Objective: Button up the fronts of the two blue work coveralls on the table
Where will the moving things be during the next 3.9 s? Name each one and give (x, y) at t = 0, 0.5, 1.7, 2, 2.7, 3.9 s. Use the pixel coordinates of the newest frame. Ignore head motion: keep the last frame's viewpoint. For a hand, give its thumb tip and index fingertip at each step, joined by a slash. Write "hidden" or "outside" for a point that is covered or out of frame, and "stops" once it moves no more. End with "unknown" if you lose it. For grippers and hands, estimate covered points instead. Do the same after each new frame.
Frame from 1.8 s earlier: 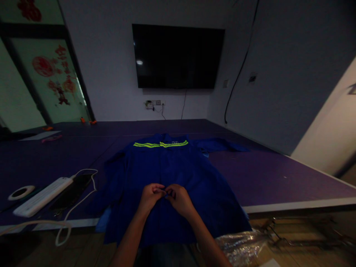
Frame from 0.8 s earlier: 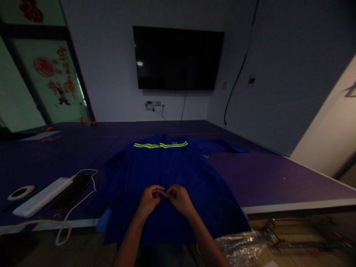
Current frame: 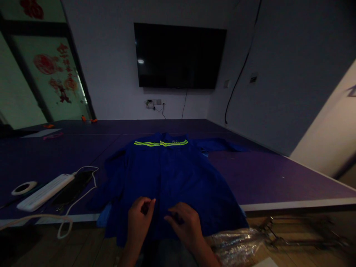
left hand: (156, 201)/(153, 204) (168, 229)/(166, 223) (166, 221)/(166, 224) (166, 221)/(166, 223) (169, 223)/(166, 218) (167, 226)/(166, 215)
right hand: (166, 216)/(168, 211) (175, 232)/(170, 221) (180, 229)/(171, 225) (178, 230)/(169, 225) (171, 227)/(167, 228) (171, 219)/(170, 224)

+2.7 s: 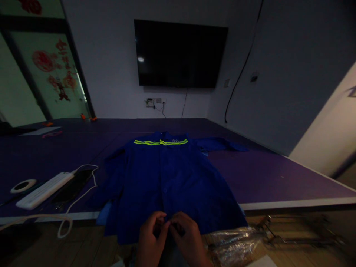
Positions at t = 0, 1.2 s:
right hand: (171, 226)/(167, 227) (171, 219)/(170, 223)

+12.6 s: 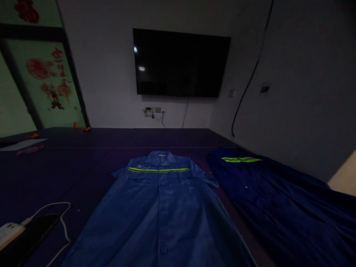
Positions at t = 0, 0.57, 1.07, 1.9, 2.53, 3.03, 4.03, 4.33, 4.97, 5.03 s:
light blue short-sleeved work shirt: (160, 208) (160, 208) (160, 208) (160, 200) (162, 197) (161, 189) (162, 197) (162, 198) stops

